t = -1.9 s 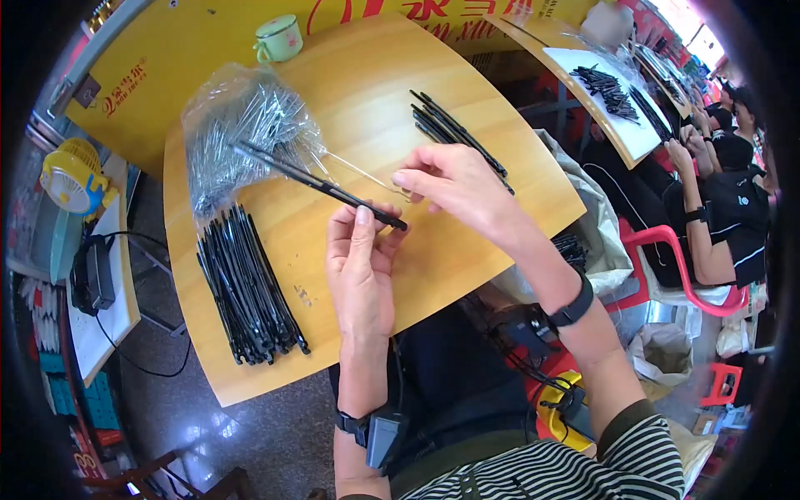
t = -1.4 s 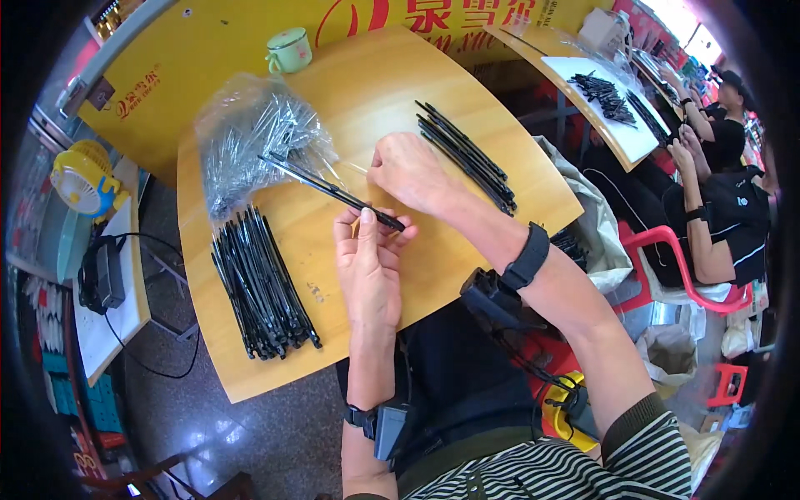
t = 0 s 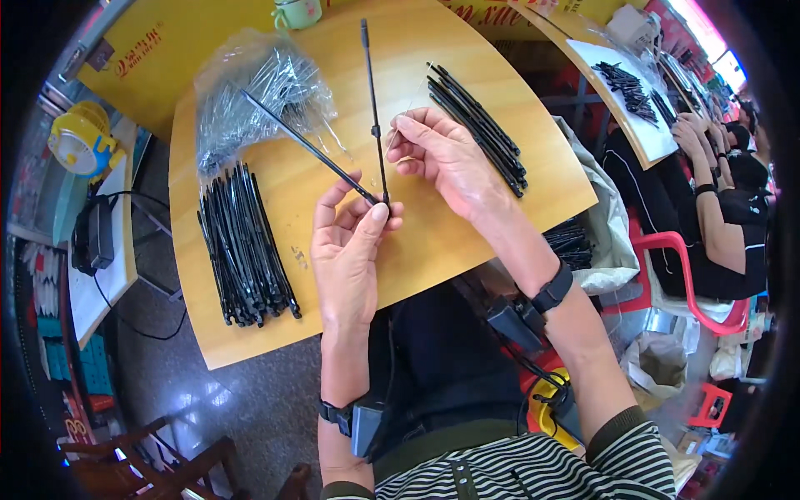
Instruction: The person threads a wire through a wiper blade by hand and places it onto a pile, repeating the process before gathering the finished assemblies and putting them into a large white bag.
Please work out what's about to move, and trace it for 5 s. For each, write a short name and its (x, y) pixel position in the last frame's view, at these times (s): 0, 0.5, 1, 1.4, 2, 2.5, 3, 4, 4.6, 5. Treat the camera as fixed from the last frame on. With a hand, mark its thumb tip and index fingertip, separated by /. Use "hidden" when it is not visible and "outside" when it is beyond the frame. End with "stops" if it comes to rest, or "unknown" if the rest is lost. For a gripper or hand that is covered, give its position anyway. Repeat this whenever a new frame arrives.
black hinged blade rod: (320, 155) (319, 153) (317, 146) (316, 143) stops
thin metal wire: (402, 117) (393, 128) (392, 134) (390, 138) (389, 140) (391, 137) (391, 141) stops
left hand: (383, 209)/(356, 175) (386, 211)/(359, 176) (387, 212)/(363, 176) (389, 212)/(372, 180) (388, 213)/(365, 177) (390, 213)/(369, 179) stops
right hand: (409, 118)/(402, 127) (399, 130)/(391, 140) (397, 134)/(393, 144) (396, 133)/(390, 144) (396, 137)/(391, 147) stops

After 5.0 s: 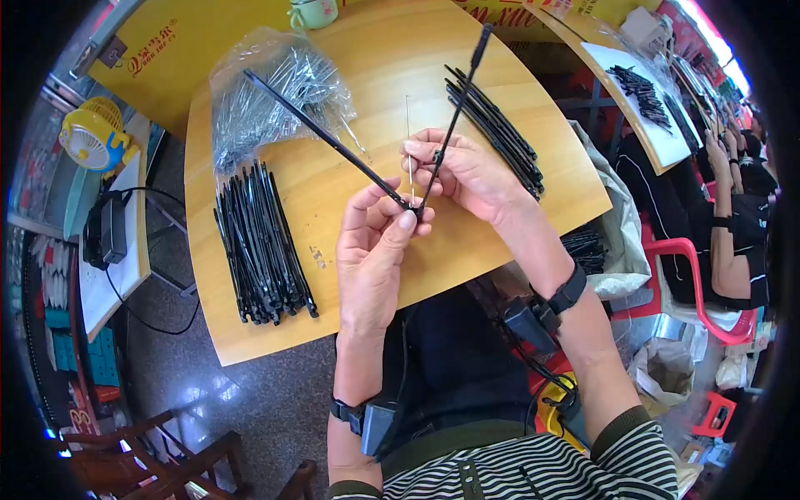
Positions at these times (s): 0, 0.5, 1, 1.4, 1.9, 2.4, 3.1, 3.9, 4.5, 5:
black hinged blade rod: (332, 142) (337, 144) (336, 143) (336, 142) (336, 139) (332, 147) (331, 144) (343, 136) (352, 133) (348, 154)
thin metal wire: (409, 150) (410, 150) (409, 151) (409, 150) (407, 152) (406, 150) (405, 151) (408, 150) (414, 129) (446, 137)
left hand: (410, 216)/(392, 179) (413, 217)/(397, 183) (411, 216)/(395, 181) (411, 216)/(395, 182) (413, 216)/(396, 179) (403, 212)/(389, 179) (410, 214)/(385, 177) (411, 215)/(391, 178) (397, 209)/(391, 187) (397, 211)/(393, 198)
right hand: (413, 144)/(409, 151) (413, 144)/(410, 151) (413, 144)/(409, 151) (413, 144)/(409, 152) (410, 146)/(405, 152) (410, 142)/(407, 150) (411, 142)/(406, 149) (411, 140)/(409, 149) (419, 126)/(417, 134) (463, 104)/(426, 139)

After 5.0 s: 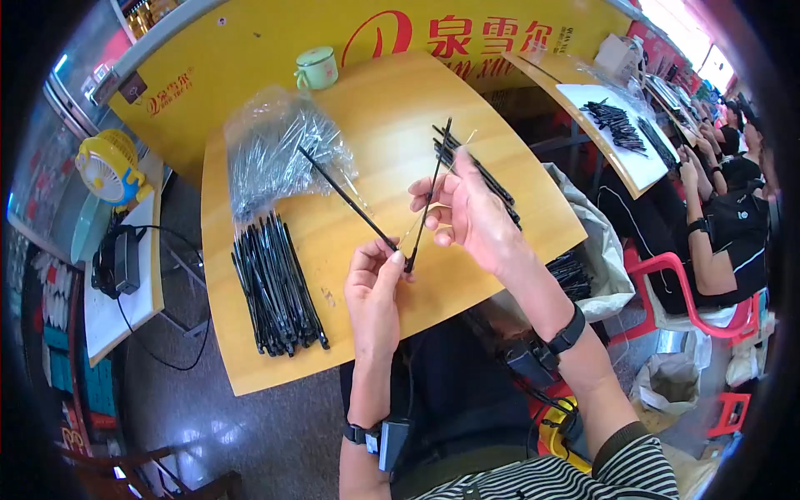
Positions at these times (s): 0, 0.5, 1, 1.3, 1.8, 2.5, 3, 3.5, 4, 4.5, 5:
black hinged blade rod: (354, 206) (407, 184) (402, 197) (404, 208) (391, 208) (396, 214) (405, 216) (397, 221) (391, 221) (242, 256) hidden
thin metal wire: (435, 190) (433, 175) (432, 197) (433, 207) (420, 195) (421, 215) (422, 217) (416, 208) (407, 208) hidden hidden
left hand: (396, 255)/(392, 244) (417, 254)/(416, 246) (403, 246)/(403, 243) (407, 251)/(406, 250) (395, 239)/(396, 243) (405, 247)/(399, 250) (407, 244)/(407, 244) (401, 243)/(404, 245) (398, 244)/(398, 233) (258, 288)/(241, 263) (313, 268)/(298, 243)
right hand: (448, 160)/(418, 192) (431, 191)/(421, 189) (420, 197)/(415, 207) (426, 211)/(422, 215) (423, 211)/(416, 207) (433, 224)/(419, 214) (420, 225)/(419, 223) (409, 227)/(414, 223) (444, 206)/(447, 195) (492, 203)/(502, 191) (508, 193)/(507, 191)

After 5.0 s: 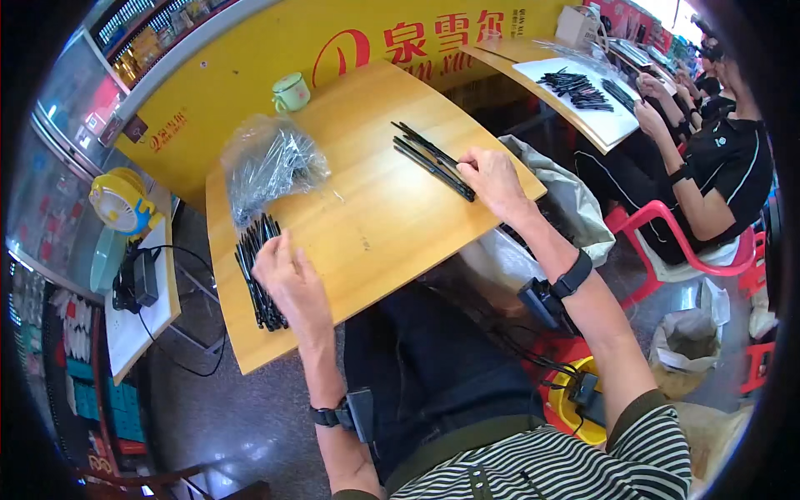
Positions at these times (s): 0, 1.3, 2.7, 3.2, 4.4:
black hinged blade rod: (438, 152) (328, 201) (309, 206) (313, 202) (320, 190)
left hand: (299, 253)/(285, 233) (351, 219)/(361, 210) (352, 231)/(345, 221) (366, 228)/(352, 216) (378, 228)/(360, 210)
right hand: (465, 168)/(466, 167) (363, 195)/(369, 203) (371, 187)/(377, 193) (369, 188)/(369, 193) (372, 191)/(370, 195)

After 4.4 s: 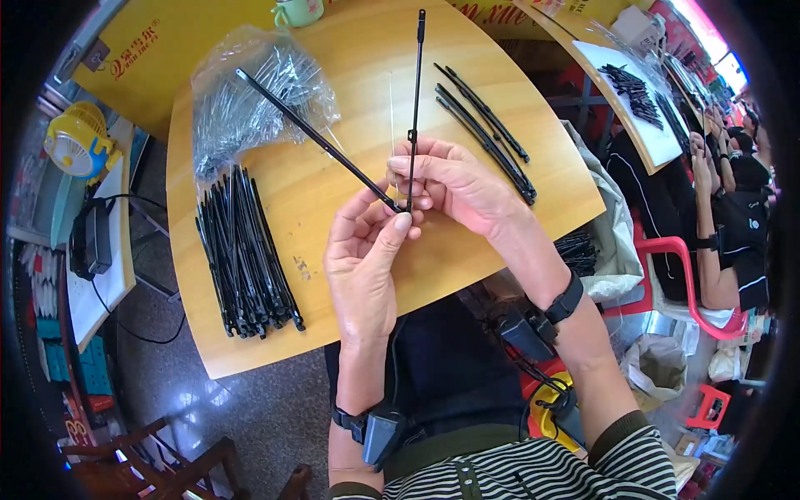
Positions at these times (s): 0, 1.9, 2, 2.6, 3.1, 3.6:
black hinged blade rod: (325, 145) (341, 135) (347, 134) (411, 152) (398, 154) (389, 175)
thin metal wire: (392, 140) (428, 149) (430, 148) (442, 136) (429, 140) (412, 156)
left hand: (405, 218)/(380, 183) (390, 209)/(385, 198) (393, 210)/(388, 199) (415, 215)/(415, 212) (405, 213)/(403, 210) (401, 208)/(401, 205)
right hand: (404, 159)/(397, 163) (455, 112)/(418, 139) (452, 115)/(420, 139) (431, 151)/(412, 154) (428, 148)/(411, 147) (406, 170)/(400, 171)

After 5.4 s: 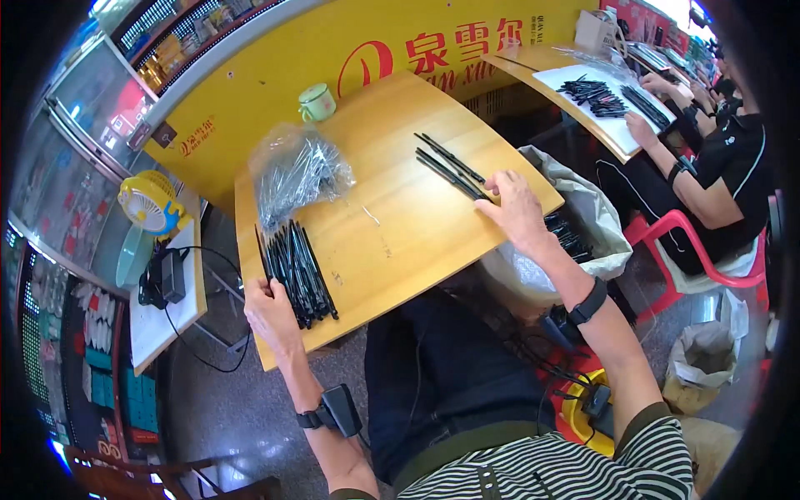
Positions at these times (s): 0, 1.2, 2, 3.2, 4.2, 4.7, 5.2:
black hinged blade rod: (456, 181) (450, 190) (337, 228) (360, 216) (351, 212) (339, 208) (343, 203)
thin metal wire: (370, 215) (370, 215) (370, 215) hidden (406, 176) (402, 177) (400, 186)
left hand: (272, 282)/(268, 285) (454, 229)/(458, 228) (365, 242)/(377, 233) (381, 244)/(390, 238) (385, 239)/(384, 226) (390, 239)/(374, 225) (390, 242)/(377, 227)
right hand: (482, 204)/(492, 188) (486, 205)/(490, 206) (378, 212)/(389, 207) (387, 199)/(389, 202) (398, 193)/(399, 198) (396, 192)/(396, 196) (396, 198)/(396, 203)

